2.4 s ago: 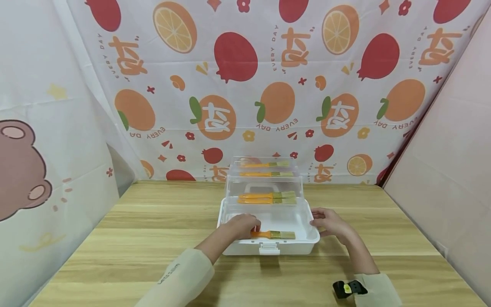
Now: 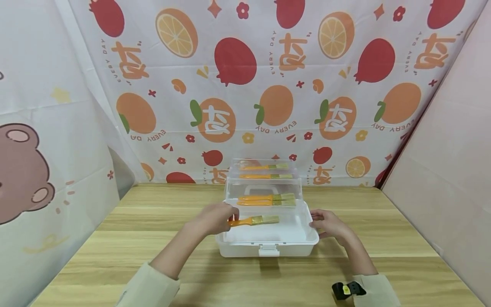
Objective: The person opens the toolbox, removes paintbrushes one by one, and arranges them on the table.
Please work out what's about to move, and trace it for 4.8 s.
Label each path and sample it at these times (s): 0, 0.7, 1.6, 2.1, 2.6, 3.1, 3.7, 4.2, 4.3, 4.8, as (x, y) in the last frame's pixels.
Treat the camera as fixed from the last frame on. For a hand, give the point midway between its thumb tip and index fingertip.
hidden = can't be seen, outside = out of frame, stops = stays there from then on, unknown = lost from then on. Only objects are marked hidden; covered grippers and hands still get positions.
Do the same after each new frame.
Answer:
orange-handled paintbrush: (247, 222) (232, 217) (210, 211) (202, 213) (201, 214) (204, 216) (209, 225) stops
left hand: (219, 227) (203, 224) (183, 224) (180, 226) (182, 226) (188, 225) (193, 233) stops

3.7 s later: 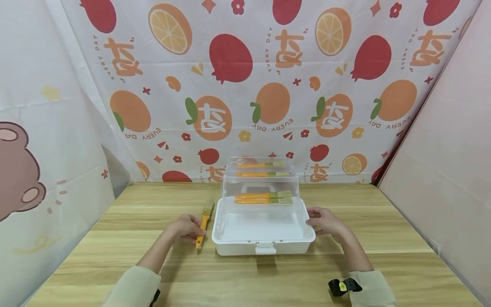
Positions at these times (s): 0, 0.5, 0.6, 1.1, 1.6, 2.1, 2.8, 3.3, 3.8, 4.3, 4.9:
left hand: (189, 233) (190, 236) (189, 236) (188, 234) (190, 234) (193, 212) (241, 221) (248, 239) (241, 239) stops

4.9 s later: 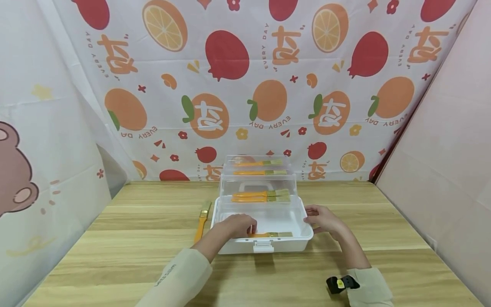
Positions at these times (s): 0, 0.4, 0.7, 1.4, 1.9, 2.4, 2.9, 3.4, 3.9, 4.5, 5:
orange-handled paintbrush: (262, 235) (262, 234) (262, 231) (258, 223) (252, 217) (244, 215) (233, 214) (221, 213) (206, 210) (192, 206) (188, 209)
left hand: (237, 236) (236, 236) (235, 234) (233, 228) (226, 221) (218, 220) (206, 221) (193, 220) (181, 220) (173, 217) (171, 219)

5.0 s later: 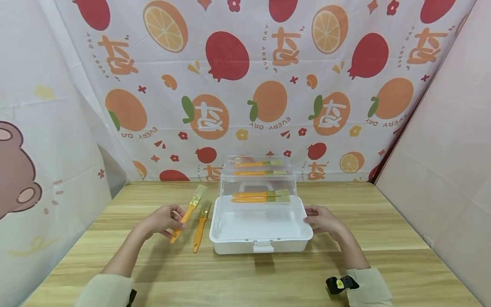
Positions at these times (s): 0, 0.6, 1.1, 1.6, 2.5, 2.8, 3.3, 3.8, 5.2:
orange-handled paintbrush: (189, 213) (191, 219) (192, 223) (192, 223) stops
left hand: (172, 224) (174, 229) (176, 231) (176, 232) (174, 234) (173, 236) (174, 229) (193, 200) (237, 202)

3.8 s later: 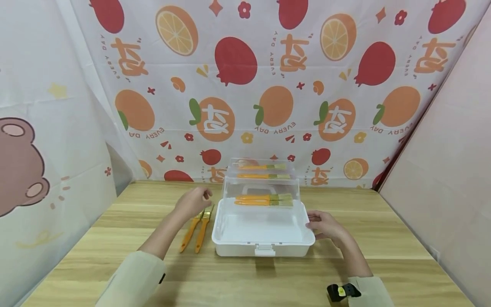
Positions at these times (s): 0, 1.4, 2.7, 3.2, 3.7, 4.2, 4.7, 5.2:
orange-handled paintbrush: (264, 203) (265, 203) (266, 199) (263, 198) (257, 196) (251, 196) (241, 196) (228, 196)
left hand: (197, 201) (241, 204) (244, 203) (239, 202) (234, 199) (227, 200) (217, 202) (202, 203)

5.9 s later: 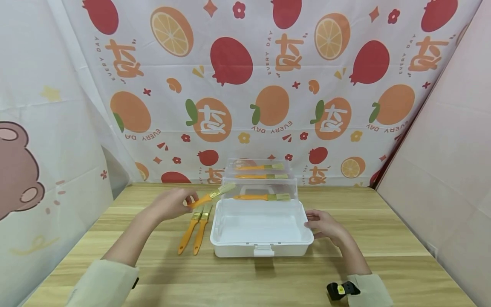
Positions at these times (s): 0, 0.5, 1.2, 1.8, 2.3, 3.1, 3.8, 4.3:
orange-handled paintbrush: (205, 200) (192, 203) (182, 210) (182, 218) (182, 224) stops
left hand: (181, 209) (171, 213) (164, 221) (166, 225) (167, 232) stops

